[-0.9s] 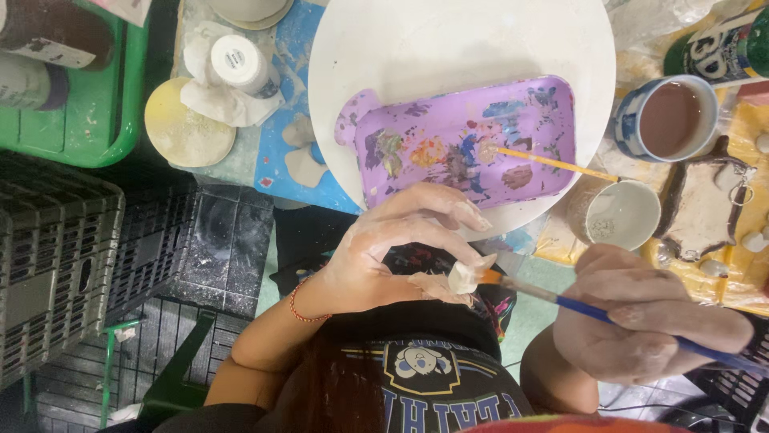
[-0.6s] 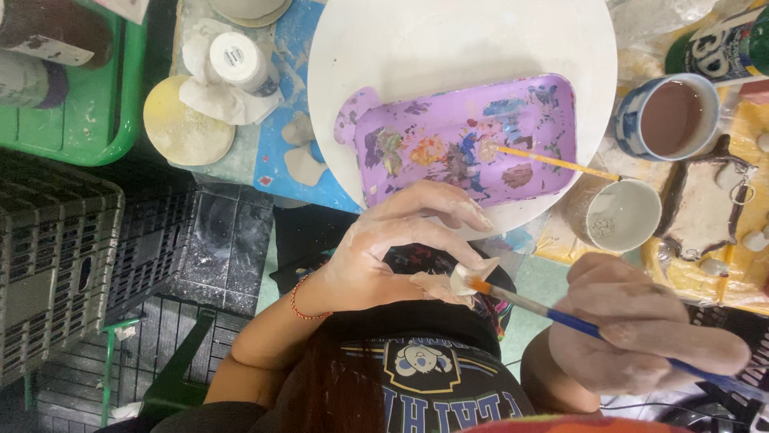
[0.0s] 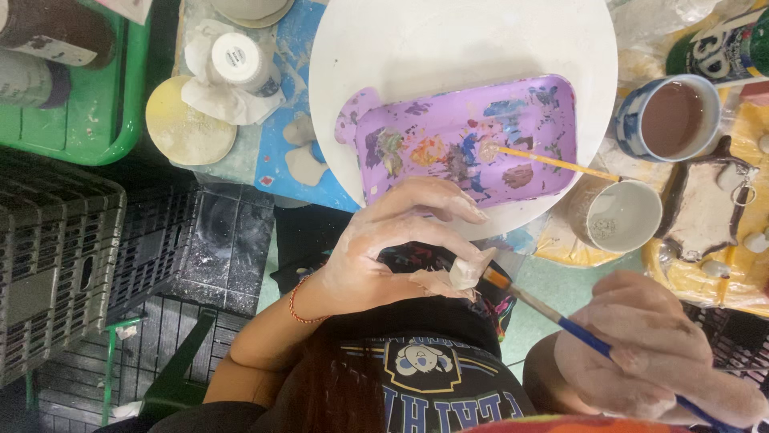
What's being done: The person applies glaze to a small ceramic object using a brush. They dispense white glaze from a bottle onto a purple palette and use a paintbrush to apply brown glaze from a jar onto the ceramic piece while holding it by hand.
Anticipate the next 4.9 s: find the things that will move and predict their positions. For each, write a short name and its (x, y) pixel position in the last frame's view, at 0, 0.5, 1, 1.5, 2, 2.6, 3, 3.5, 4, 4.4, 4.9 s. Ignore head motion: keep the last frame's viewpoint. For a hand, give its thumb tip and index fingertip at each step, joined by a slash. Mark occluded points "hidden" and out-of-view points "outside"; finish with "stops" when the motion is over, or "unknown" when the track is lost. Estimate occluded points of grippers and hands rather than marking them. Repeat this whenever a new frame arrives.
small white ceramic piece: (464, 274) (457, 289) (449, 284) (451, 271) (455, 232) (381, 220) (385, 215) (389, 222) (371, 214) (356, 179) (473, 190)
blue-handled paintbrush: (613, 352) (607, 338) (623, 308) (639, 305) (585, 229) (472, 214) (465, 216) (468, 203) (477, 188) (477, 170) (585, 183)
left hand: (461, 299)/(472, 254) (454, 312)/(464, 273) (439, 322)/(456, 276) (440, 302)/(460, 251) (436, 264)/(447, 213) (369, 248)/(375, 199) (376, 241)/(379, 197) (379, 246)/(385, 201) (363, 238)/(368, 191) (349, 208)/(351, 160) (451, 217)/(471, 169)
right hand: (639, 376)/(655, 347) (676, 358)/(660, 329) (668, 330)/(655, 306) (714, 326)/(673, 284) (488, 238)/(503, 217) (423, 228)/(425, 206) (415, 222)/(421, 200) (416, 224)/(424, 209) (422, 214)/(430, 201) (434, 197)/(435, 176) (479, 228)/(507, 187)

